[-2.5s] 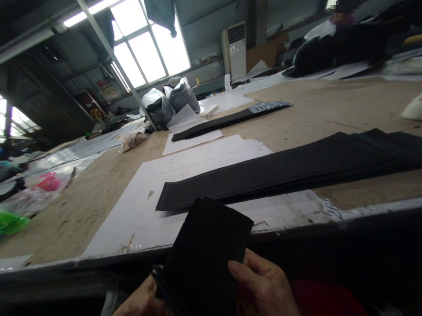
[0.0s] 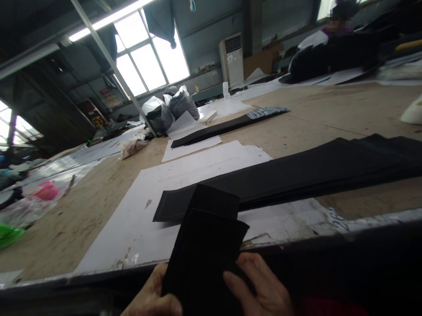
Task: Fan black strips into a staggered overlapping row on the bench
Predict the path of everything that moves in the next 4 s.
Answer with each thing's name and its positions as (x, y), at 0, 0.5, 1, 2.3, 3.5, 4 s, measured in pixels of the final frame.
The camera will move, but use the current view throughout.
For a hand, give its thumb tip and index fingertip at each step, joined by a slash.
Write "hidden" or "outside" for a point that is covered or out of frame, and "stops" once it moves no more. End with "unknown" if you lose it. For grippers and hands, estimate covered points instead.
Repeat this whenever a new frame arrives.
left hand: (180, 309)/(189, 278) (188, 308)/(196, 284) (184, 296)/(189, 282) (184, 299)/(189, 286) (183, 294)/(190, 280) (170, 256)/(177, 267)

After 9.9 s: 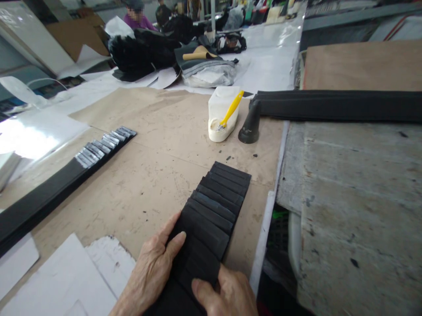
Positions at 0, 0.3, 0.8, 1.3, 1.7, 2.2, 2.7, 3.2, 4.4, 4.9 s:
bunch of black strips: (185, 274) (186, 283) (187, 289) (188, 287) (187, 287) (192, 276) (193, 268) (198, 261) (190, 282) (172, 303)
left hand: (182, 230)/(180, 211) (187, 234)/(180, 212) (187, 235)/(180, 211) (186, 234)/(181, 211) (186, 234)/(180, 211) (186, 234)/(181, 212) (183, 235)/(180, 214) (184, 236)/(180, 214) (185, 232)/(179, 212) outside/(153, 255)
right hand: (202, 277)/(198, 276) (209, 261)/(218, 276) (216, 244)/(226, 266) (225, 231)/(228, 226) (219, 216)/(221, 218) (221, 215)/(222, 220) (220, 217)/(220, 222) (223, 217)/(224, 226) (212, 228)/(215, 228) (209, 228)/(216, 225)

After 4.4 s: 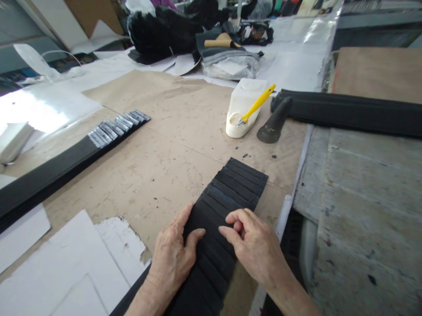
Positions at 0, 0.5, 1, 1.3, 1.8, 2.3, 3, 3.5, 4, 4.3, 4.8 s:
bunch of black strips: (201, 274) (183, 291) (185, 287) (186, 288) (188, 283) (188, 285) (164, 307) outside outside outside outside
left hand: (198, 224)/(192, 203) (194, 310)/(167, 243) (183, 308)/(174, 244) (184, 307)/(174, 244) (190, 300)/(176, 241) (196, 302)/(177, 238) (196, 304)/(179, 240) (198, 307)/(177, 242) (195, 312)/(165, 249) (196, 308)/(165, 249) (189, 311)/(162, 252)
right hand: (225, 224)/(228, 224) (222, 224)/(229, 221) (223, 224)/(228, 224) (210, 242)/(216, 246) (216, 235)/(223, 243) (216, 231)/(220, 238) (207, 242)/(212, 249) (202, 246)/(208, 250) (198, 259)/(205, 262) (198, 258)/(205, 261) (165, 287)/(160, 250)

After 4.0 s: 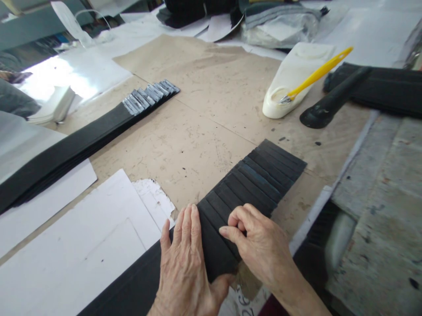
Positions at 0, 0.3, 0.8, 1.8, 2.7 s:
bunch of black strips: (185, 265) (186, 262) (165, 278) (160, 287) (193, 258)
left hand: (219, 266)/(198, 212) (220, 264)/(197, 212) (214, 264)/(195, 214) outside/(136, 256) (186, 266)/(185, 228)
right hand: (225, 227)/(233, 230) (225, 226)/(233, 229) (199, 241)/(195, 211) (198, 237)/(188, 208) (201, 237)/(194, 211)

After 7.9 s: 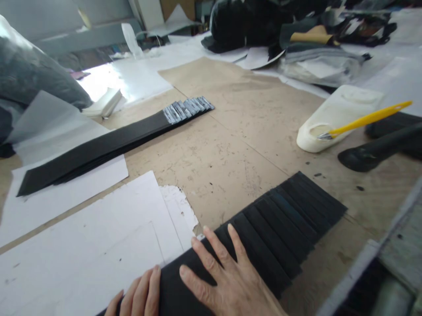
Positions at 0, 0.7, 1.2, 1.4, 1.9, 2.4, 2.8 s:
bunch of black strips: (181, 288) (219, 251) (242, 231) (242, 231) hidden hidden hidden
right hand: (195, 301)/(182, 269) (199, 256)/(187, 256) (198, 232)/(192, 227) (209, 150)/(206, 148) (205, 123)/(207, 116) (207, 121)/(202, 115) (205, 122)/(198, 117)

